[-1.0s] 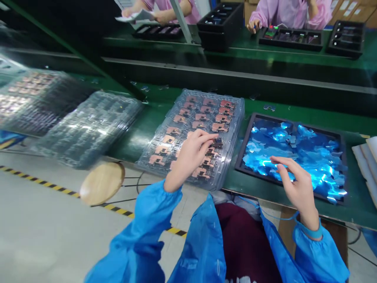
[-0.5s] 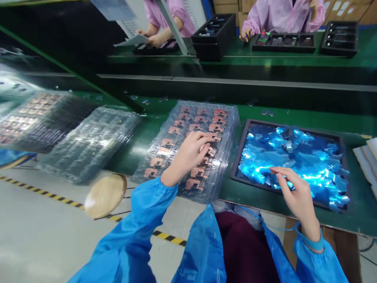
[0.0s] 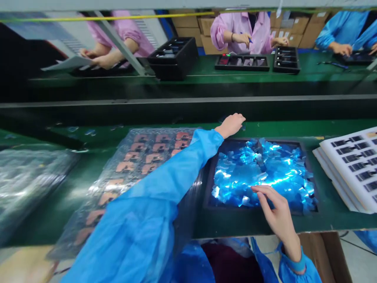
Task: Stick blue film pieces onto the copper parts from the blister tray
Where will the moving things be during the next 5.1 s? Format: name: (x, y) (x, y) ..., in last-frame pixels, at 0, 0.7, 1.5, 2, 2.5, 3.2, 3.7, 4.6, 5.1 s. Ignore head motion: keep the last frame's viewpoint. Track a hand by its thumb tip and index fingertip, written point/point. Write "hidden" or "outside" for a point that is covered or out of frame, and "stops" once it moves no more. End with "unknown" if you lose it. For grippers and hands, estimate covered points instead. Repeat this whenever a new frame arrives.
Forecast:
copper part: (242, 127) (246, 193) (236, 216) (235, 218) (216, 202) (168, 186) (167, 191) (166, 200) (166, 200)
copper part: hidden hidden hidden hidden hidden hidden (244, 122) (255, 206) (250, 210)
left hand: (239, 128)/(243, 127) (248, 202)/(247, 197) (238, 217)/(240, 215) (233, 223)/(236, 204) (214, 203)/(219, 197) (166, 191)/(170, 189) (252, 124)/(243, 120) (252, 207)/(251, 200) (250, 206)/(248, 207)
right hand: (259, 194)/(251, 191) (248, 191)/(247, 185) (243, 213)/(235, 208) (243, 215)/(235, 216) (260, 197)/(257, 192) (262, 176)/(261, 165) (277, 183)/(273, 176) (256, 199)/(254, 192) (255, 203)/(249, 197)

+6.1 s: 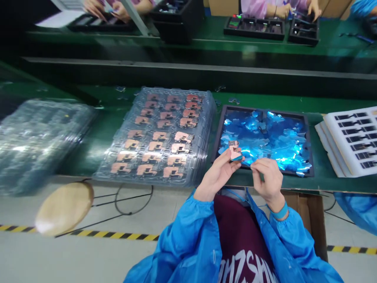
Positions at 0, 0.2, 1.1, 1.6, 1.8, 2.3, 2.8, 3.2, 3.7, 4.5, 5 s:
copper part: (235, 150) (228, 147) (172, 161) hidden hidden hidden (176, 159) stops
copper part: hidden hidden hidden (244, 97) (247, 102) (255, 115) (247, 138) (244, 145) (233, 143) (168, 167) (173, 169)
left hand: (234, 150)/(236, 148) (231, 150)/(231, 144) (168, 159)/(173, 159) (222, 109)/(224, 110) (243, 103)/(247, 101) (256, 116)/(247, 120) (248, 143)/(248, 141) (246, 148)/(247, 143) (232, 139)/(234, 137) (167, 168)/(170, 170) (174, 155)/(179, 156)
right hand: (254, 170)/(249, 169) (267, 149)/(264, 147) (264, 134)/(259, 128) (254, 143)/(248, 140) (248, 143)/(246, 137) (258, 131)/(259, 121) (255, 135)/(249, 140) (251, 141)/(247, 139) (247, 154)/(241, 156) (254, 133)/(253, 127) (256, 133)/(254, 130)

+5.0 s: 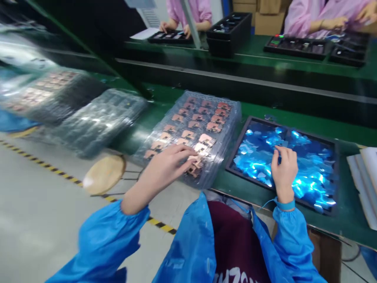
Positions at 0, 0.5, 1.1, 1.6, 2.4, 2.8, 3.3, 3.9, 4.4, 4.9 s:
copper part: hidden (282, 106) (293, 141) (269, 177) (254, 165) (245, 159) (167, 160) (168, 161) stops
left hand: (197, 157)/(200, 158) (280, 109)/(280, 107) (290, 144)/(287, 138) (266, 181)/(267, 176) (253, 163)/(255, 158) (247, 158)/(246, 153) (181, 150)/(183, 142) (172, 158)/(179, 156) (186, 177)/(195, 169) (196, 160)/(205, 156)
right hand: (277, 152)/(275, 148) (301, 167)/(295, 162) (297, 160)/(300, 152) (277, 171)/(269, 170) (261, 184)/(254, 181) (281, 160)/(282, 153) (250, 165)/(247, 156) (210, 174)/(203, 166) (196, 171)/(195, 166) (202, 180)/(199, 176)

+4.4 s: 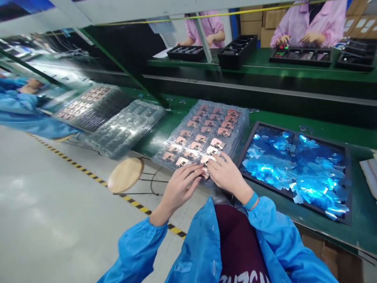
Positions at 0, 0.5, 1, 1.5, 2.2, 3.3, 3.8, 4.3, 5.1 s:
copper part: hidden hidden (320, 129) (325, 127) (293, 177) (273, 174) (264, 165) (256, 164) (189, 151)
left hand: (199, 177)/(206, 170) (208, 162)/(215, 158) (273, 134)/(275, 135) (329, 134)/(328, 130) (284, 181)/(285, 176) (269, 176)/(271, 169) (262, 163)/(265, 159) (258, 159)/(255, 162) (191, 145)/(196, 145)
right hand: (207, 172)/(207, 167) (213, 180)/(211, 177) (254, 176)/(248, 168) (298, 180)/(293, 169) (292, 176)/(286, 176) (275, 184)/(268, 179) (270, 194)/(263, 189) (278, 160)/(286, 146) (276, 173)/(271, 165)

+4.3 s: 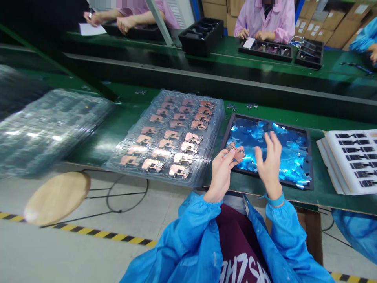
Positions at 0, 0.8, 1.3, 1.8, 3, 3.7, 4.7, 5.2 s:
copper part: (236, 153) (157, 150) (159, 154) stops
copper part: (252, 106) (252, 106) (252, 106) (267, 103) (260, 153) (241, 145) (162, 140) (163, 141)
left hand: (237, 148)/(235, 151) (158, 142)/(165, 142) (176, 133)/(183, 132) (273, 108)/(271, 106) (260, 161)/(259, 155) (240, 145)/(242, 144) (165, 140)/(166, 142) (252, 111)/(255, 110)
right hand: (256, 147)/(262, 133) (255, 159)/(250, 152) (255, 158)/(248, 154) (261, 161)/(254, 153) (261, 156)/(258, 149) (255, 174)/(248, 171) (260, 143)/(261, 132) (273, 145)/(275, 134)

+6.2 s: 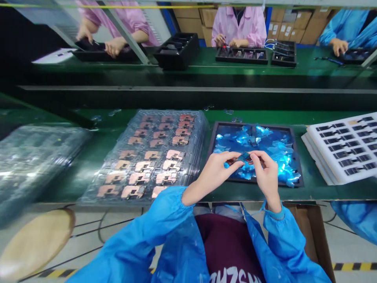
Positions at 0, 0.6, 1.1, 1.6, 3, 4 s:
copper part: (246, 158) (233, 165) (218, 153) (216, 155) (150, 155) (150, 155)
copper part: hidden hidden hidden hidden (253, 119) (251, 150)
left hand: (244, 162)/(245, 160) (235, 164)/(239, 157) (221, 153)/(220, 149) (221, 149)/(217, 155) (252, 121)/(256, 118) (248, 157)/(251, 150)
right hand: (252, 155)/(247, 156) (243, 168)/(236, 166) (242, 176)/(235, 175) (231, 152)/(235, 142) (249, 155)/(242, 155) (253, 153)/(252, 145)

